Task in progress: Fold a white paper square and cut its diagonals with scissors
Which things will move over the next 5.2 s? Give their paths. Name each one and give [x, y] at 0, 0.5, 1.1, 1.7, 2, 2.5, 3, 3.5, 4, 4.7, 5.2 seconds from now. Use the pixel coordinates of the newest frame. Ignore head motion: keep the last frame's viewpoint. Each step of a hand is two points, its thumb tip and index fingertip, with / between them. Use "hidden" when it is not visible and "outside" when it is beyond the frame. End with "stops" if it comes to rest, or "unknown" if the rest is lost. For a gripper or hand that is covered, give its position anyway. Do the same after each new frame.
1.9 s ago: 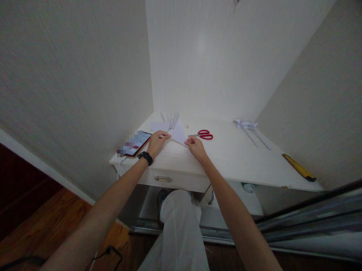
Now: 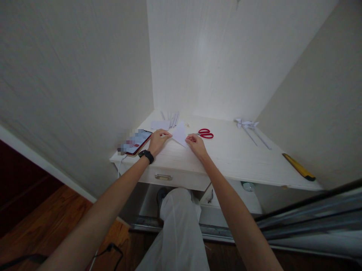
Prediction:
white paper square: [180, 135] [179, 134] [179, 132] [179, 132] [179, 131] [180, 133] [181, 136] [183, 138] [184, 141] [184, 143] [184, 145]
left hand: [172, 135]/[171, 136] [171, 135]/[171, 136] [171, 134]/[170, 135] [171, 134]/[170, 135] [170, 134]/[170, 135] [172, 135]/[171, 136] [173, 137]/[172, 137] [174, 139]/[173, 140] [175, 140]/[174, 142] stops

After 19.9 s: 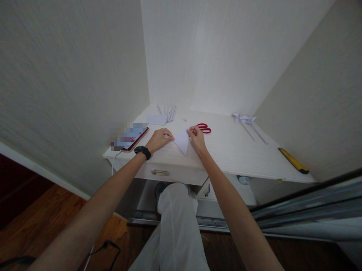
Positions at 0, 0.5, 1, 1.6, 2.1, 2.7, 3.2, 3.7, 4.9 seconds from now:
white paper square: [182, 141] [182, 143] [181, 141] [179, 135] [178, 132] [180, 132] [179, 130] stops
left hand: [174, 139]/[173, 140] [175, 140]/[174, 142] [173, 137]/[173, 139] [171, 134]/[170, 135] stops

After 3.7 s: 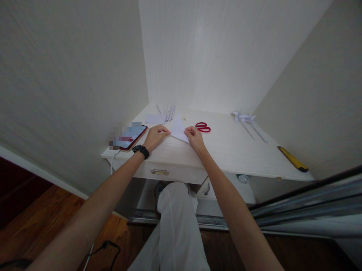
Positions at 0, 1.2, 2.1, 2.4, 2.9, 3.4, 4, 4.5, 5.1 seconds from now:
white paper square: [178, 129] [177, 127] [176, 125] [174, 125] [174, 123] [173, 122] [174, 123] stops

